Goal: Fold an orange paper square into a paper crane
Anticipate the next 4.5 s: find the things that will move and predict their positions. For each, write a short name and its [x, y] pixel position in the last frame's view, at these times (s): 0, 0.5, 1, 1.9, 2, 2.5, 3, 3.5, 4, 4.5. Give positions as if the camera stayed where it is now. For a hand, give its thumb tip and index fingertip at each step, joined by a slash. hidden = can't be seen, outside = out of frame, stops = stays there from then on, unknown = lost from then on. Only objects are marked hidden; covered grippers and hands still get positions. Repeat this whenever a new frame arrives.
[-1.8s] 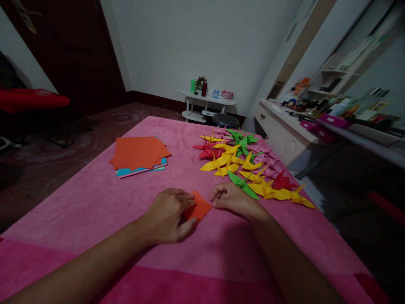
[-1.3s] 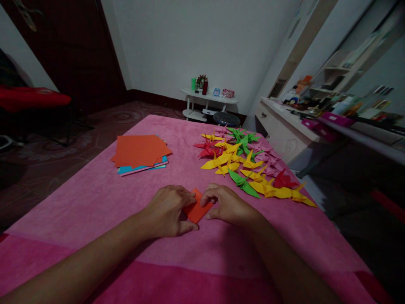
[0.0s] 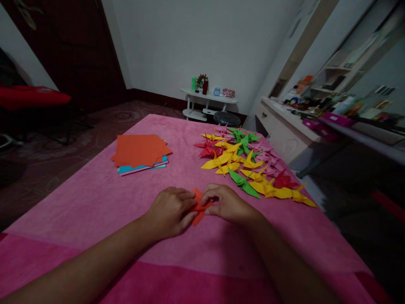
left hand: [196, 212]/[197, 210] [199, 216]/[198, 212] [191, 211]/[193, 214] [179, 202]/[185, 198] [179, 202]/[185, 198] [178, 204]/[184, 198] [180, 202]/[185, 193] [180, 201]/[185, 193] [180, 202]/[184, 194] [195, 208]/[191, 200]
right hand: [206, 212]/[202, 207] [211, 207]/[208, 206] [202, 207]/[202, 207] [199, 207]/[202, 211] [199, 207]/[201, 210] [200, 205]/[202, 208] stops

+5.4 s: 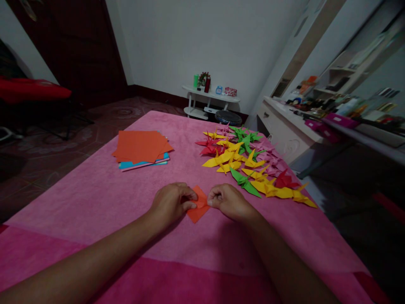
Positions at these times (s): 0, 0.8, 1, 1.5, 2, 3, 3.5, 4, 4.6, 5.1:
folded orange origami paper: [199, 204] [198, 204] [198, 204] [199, 205] [198, 205] [196, 204] [195, 174] [192, 176] [196, 189] [202, 193]
left hand: [195, 205]/[195, 202] [193, 206]/[191, 203] [192, 202]/[190, 205] [192, 203]/[187, 207] [190, 202]/[186, 206] [191, 203]/[193, 187] [191, 179]/[190, 171] [194, 184]/[195, 183] [201, 199]/[195, 202] [204, 205]/[195, 209]
right hand: [211, 203]/[210, 206] [210, 204]/[209, 205] [210, 203]/[209, 205] [210, 204]/[210, 205] [214, 205]/[213, 206] [213, 206]/[214, 205] [204, 185]/[208, 193] [192, 192]/[196, 201] [197, 188]/[200, 188] [204, 185]/[201, 187]

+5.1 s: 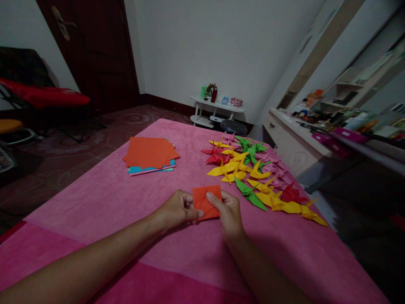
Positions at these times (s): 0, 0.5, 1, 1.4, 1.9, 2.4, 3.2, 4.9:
folded orange origami paper: [206, 202] [203, 211] [207, 206] [211, 202] [204, 191] [203, 195] [205, 212] [202, 189]
left hand: [208, 214]/[199, 218] [204, 205]/[197, 212] [205, 203]/[199, 217] [209, 221]/[202, 223] [210, 200]/[204, 209] [209, 207]/[203, 213] [204, 197]/[198, 215] [200, 191]/[198, 204]
right hand: [209, 194]/[205, 195] [202, 202]/[201, 204] [208, 196]/[206, 197] [212, 193]/[210, 197] [200, 198]/[204, 200] [208, 190]/[208, 203] [204, 198]/[202, 205] unknown

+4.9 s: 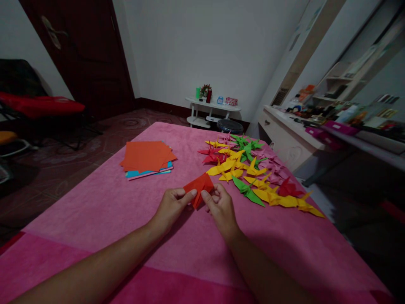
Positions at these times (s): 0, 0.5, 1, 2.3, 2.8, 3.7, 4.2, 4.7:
folded orange origami paper: [199, 189] [199, 190] [200, 190] [197, 198] [196, 197] stops
left hand: [197, 191]/[196, 204] [198, 191]/[195, 205] [205, 202]/[198, 183] [194, 200]/[196, 182] [193, 202]/[195, 185] [193, 210]/[192, 207] [193, 205]/[188, 207] [186, 204]/[193, 208]

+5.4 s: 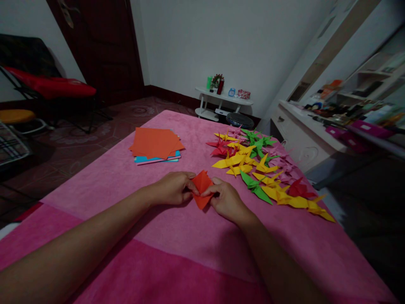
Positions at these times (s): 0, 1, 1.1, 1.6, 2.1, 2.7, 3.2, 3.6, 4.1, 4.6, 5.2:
folded orange origami paper: [202, 189] [202, 183] [203, 183] [204, 182] [204, 185] [204, 185] [206, 181] [198, 193] stops
left hand: [189, 195]/[202, 199] [196, 193]/[193, 191] [196, 192]/[194, 190] [196, 199]/[197, 193] [198, 196]/[193, 194] [202, 193]/[194, 197] [198, 175]/[202, 177] [200, 193]/[204, 185] [195, 188]/[198, 187] stops
right hand: [209, 198]/[200, 197] [205, 195]/[206, 195] [203, 195]/[206, 194] [204, 191]/[207, 193] [204, 197]/[206, 195] [205, 195]/[210, 199] [211, 192]/[205, 193] [213, 193]/[203, 194] [207, 188]/[212, 175] [206, 189]/[205, 181] [204, 189]/[205, 181]

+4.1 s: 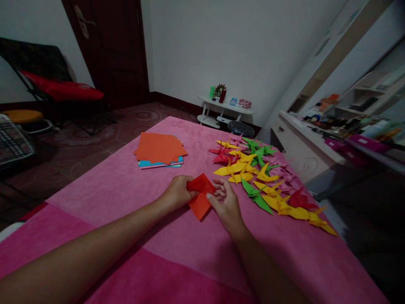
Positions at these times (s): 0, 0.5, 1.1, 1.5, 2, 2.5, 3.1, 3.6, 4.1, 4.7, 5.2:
folded orange origami paper: [201, 196] [202, 199] [202, 198] [205, 199] [209, 213] [215, 216] [207, 209] [207, 201] [207, 202] stops
left hand: [197, 195]/[200, 193] [197, 196]/[201, 194] [196, 195]/[200, 193] [198, 200]/[206, 195] [200, 180]/[201, 171] [203, 231]/[208, 227] [202, 228]/[200, 227] [205, 221]/[203, 221] [205, 217]/[210, 220] [207, 217]/[209, 219] [207, 215]/[205, 220]
right hand: [209, 195]/[214, 182] [207, 196]/[207, 188] [205, 196]/[207, 188] [205, 197]/[206, 192] [210, 212]/[206, 203] [209, 213]/[203, 199] [221, 214]/[221, 214] [215, 205]/[214, 208] [215, 209]/[206, 202] [213, 206]/[208, 207] [214, 212]/[209, 210]

